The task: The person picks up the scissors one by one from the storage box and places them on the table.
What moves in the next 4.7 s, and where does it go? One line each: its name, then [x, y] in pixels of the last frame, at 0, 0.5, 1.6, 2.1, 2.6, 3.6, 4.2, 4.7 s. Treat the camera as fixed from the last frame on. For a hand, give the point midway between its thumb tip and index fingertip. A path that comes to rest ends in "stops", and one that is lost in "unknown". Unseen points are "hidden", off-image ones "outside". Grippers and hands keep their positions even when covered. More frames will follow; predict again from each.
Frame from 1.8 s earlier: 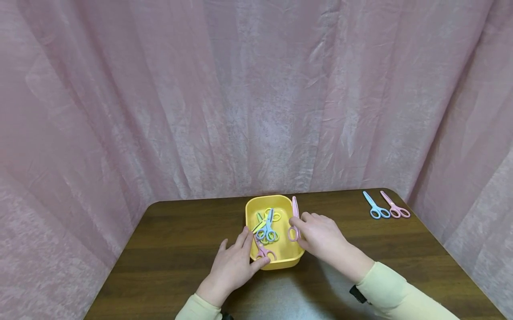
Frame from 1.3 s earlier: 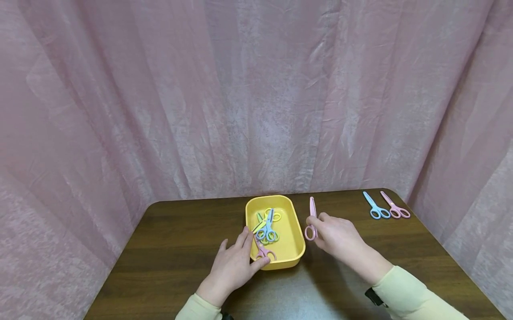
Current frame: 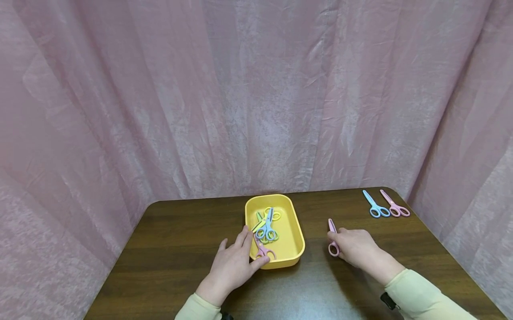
right hand: [333, 247] [333, 248] [334, 251] [328, 260] [330, 264] [331, 260] [330, 256] [328, 252]

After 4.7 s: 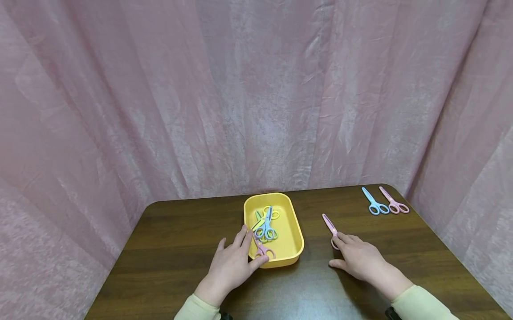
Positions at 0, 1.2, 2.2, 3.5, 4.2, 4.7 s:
pink scissors: [335, 232] [339, 220] [348, 207] [353, 200] stops
right hand: [328, 250] [332, 237] [340, 222] [344, 215] stops

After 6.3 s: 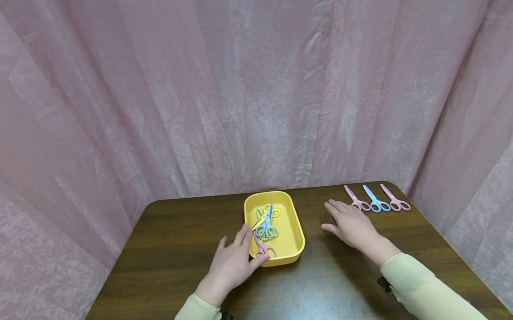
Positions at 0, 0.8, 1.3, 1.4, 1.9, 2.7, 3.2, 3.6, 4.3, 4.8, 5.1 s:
right hand: [321, 214] [298, 227] [289, 230] [287, 231] [278, 237] [267, 242] stops

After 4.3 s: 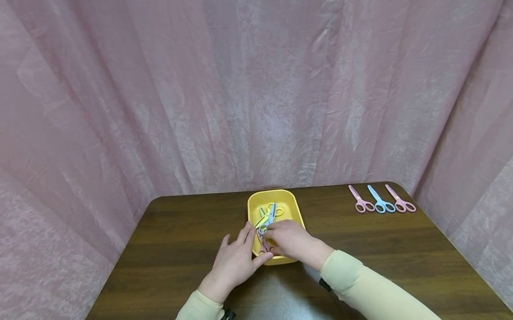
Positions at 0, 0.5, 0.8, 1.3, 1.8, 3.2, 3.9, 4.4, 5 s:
blue scissors: [271, 220] [273, 219] [278, 221] [279, 223] stops

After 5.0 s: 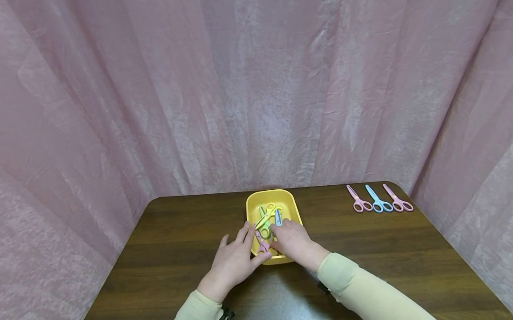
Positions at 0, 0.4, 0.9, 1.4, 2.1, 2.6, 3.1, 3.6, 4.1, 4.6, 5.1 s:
blue scissors: [279, 226] [279, 224] [279, 220] [285, 217] [306, 214] [316, 215] [323, 221] [327, 228] [327, 233] stops
right hand: [271, 239] [272, 238] [273, 235] [277, 231] [298, 229] [309, 230] [317, 237] [320, 243] [322, 248] stops

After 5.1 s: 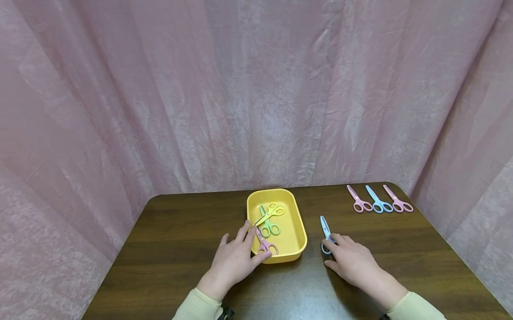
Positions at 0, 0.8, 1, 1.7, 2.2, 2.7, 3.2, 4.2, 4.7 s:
blue scissors: [328, 236] [328, 236] [328, 236] [328, 235] [328, 232] [328, 227] [330, 224] [333, 216] [334, 211]
right hand: [321, 252] [322, 255] [322, 256] [321, 254] [320, 249] [321, 245] [322, 241] [325, 230] [327, 225]

